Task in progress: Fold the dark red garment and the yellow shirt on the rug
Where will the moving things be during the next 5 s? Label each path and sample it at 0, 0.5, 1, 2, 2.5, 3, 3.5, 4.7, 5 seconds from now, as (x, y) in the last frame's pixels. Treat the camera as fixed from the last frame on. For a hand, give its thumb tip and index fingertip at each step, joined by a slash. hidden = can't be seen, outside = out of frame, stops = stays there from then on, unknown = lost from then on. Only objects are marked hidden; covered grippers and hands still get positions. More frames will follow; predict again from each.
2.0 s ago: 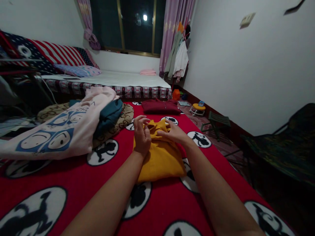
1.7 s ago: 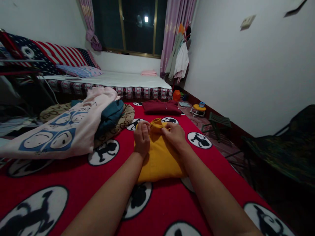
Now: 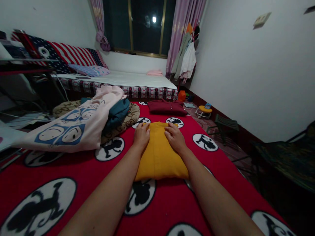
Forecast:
yellow shirt: (160, 153) (162, 152) (161, 152) (169, 94) (162, 143) (160, 144) (160, 142) (161, 151) (161, 154)
left hand: (148, 129)/(151, 124) (149, 130)/(152, 120) (149, 129)/(148, 119) (147, 95)/(139, 72) (145, 161)/(155, 147) (134, 151)/(135, 151) (145, 151)/(140, 144) (149, 130)/(151, 121) (144, 131)/(147, 124)
right hand: (167, 131)/(164, 128) (172, 131)/(175, 124) (170, 131)/(171, 123) (186, 103)/(189, 93) (184, 152)/(178, 139) (186, 146)/(184, 147) (173, 142)/(181, 138) (174, 171)/(176, 144) (182, 159)/(175, 150)

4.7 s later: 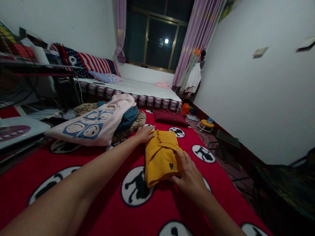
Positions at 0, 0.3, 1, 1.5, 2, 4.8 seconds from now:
yellow shirt: (162, 156) (162, 158) (165, 154) (167, 155) (163, 162) (186, 158)
left hand: (153, 136)/(155, 127) (149, 136)/(152, 130) (149, 163)/(152, 155) (149, 178)/(152, 174) (182, 180)/(175, 154) (161, 156)/(166, 148)
right hand: (172, 175)/(176, 150) (181, 165)/(175, 156) (183, 160)/(183, 152) (190, 177)/(182, 172) (175, 155)/(179, 146) (184, 150)/(183, 149)

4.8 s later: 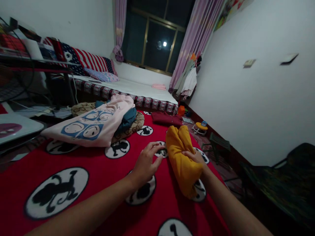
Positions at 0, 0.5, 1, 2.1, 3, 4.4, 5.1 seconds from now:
yellow shirt: (183, 159) (188, 118) hidden (169, 114) (166, 116) (171, 119) (171, 119)
left hand: (161, 157)/(165, 150) (157, 163)/(162, 157) (158, 164)/(161, 156) (159, 165)/(161, 157) (159, 164)/(161, 156) (151, 146)/(150, 139) (149, 146)/(149, 141)
right hand: (182, 152)/(181, 151) (189, 115)/(190, 113) unknown

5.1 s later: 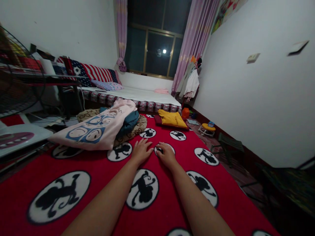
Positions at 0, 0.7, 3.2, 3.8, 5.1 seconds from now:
pale pink sweatshirt with blue cartoon print: (100, 128) (100, 128) (105, 124) (129, 153) (171, 173)
left hand: (152, 148)/(152, 143) (152, 148)/(152, 143) (100, 122)/(94, 123) outside (156, 217)/(157, 215)
right hand: (157, 151)/(155, 146) (157, 151)/(155, 146) (157, 150)/(155, 147) (200, 128)/(191, 128) unknown

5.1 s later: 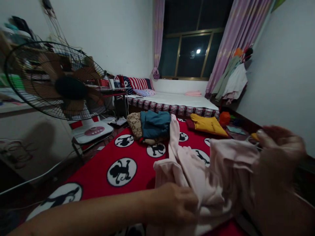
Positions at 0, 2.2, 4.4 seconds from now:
teal garment: (155, 124) (149, 120) (148, 120)
left hand: (193, 216)/(193, 215) (151, 130)/(148, 131) (140, 91)/(140, 93)

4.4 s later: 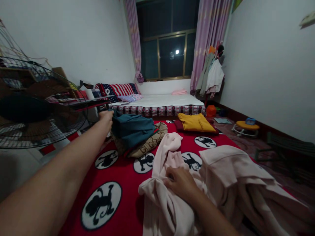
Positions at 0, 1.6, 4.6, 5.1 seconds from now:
pale pink sweatshirt with blue cartoon print: (209, 187) (206, 185) (251, 177) (279, 210)
left hand: (116, 99)/(117, 101) (125, 124)/(123, 120) (176, 184)/(183, 165) (188, 177)/(198, 176)
right hand: (166, 180)/(167, 180) (166, 180)/(168, 180) (293, 182)/(263, 165) unknown

